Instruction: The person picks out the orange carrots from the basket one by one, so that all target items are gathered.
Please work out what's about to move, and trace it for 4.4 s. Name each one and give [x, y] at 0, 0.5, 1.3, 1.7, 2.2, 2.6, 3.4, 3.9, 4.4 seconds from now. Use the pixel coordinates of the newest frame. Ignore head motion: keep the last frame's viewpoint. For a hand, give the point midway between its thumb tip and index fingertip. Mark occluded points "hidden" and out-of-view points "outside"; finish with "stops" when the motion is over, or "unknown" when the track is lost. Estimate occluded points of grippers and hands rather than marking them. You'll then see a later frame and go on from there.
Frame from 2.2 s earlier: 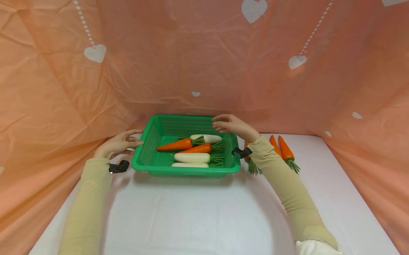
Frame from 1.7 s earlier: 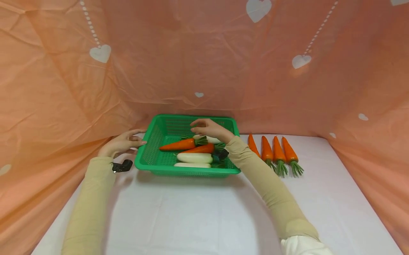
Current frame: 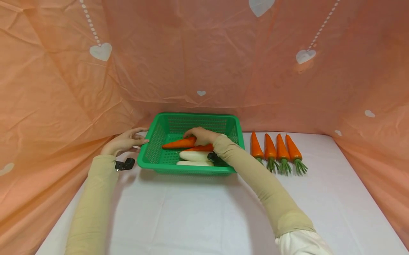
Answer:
orange carrot: [183, 143] [186, 140] [220, 124] [251, 123] [291, 131] [309, 141] [311, 150] [307, 149] [307, 149]
right hand: [186, 142] [189, 138] [224, 124] [254, 125] [292, 135] [310, 145] [310, 153] stops

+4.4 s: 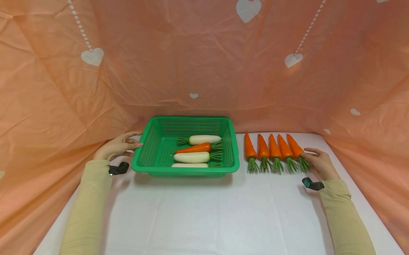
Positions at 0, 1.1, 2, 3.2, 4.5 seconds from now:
right hand: [299, 152] [260, 116] [198, 135] [198, 149] [197, 145]

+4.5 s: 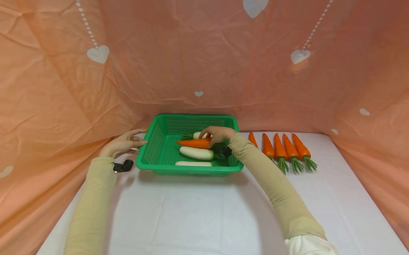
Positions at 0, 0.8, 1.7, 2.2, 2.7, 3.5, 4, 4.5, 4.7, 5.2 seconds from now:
orange carrot: [200, 143] [206, 128] [234, 121] [262, 124] [290, 136] [317, 146] [316, 148] [313, 149] stops
right hand: [201, 143] [207, 128] [236, 122] [264, 125] [293, 138] [319, 152] [318, 152] [313, 152] stops

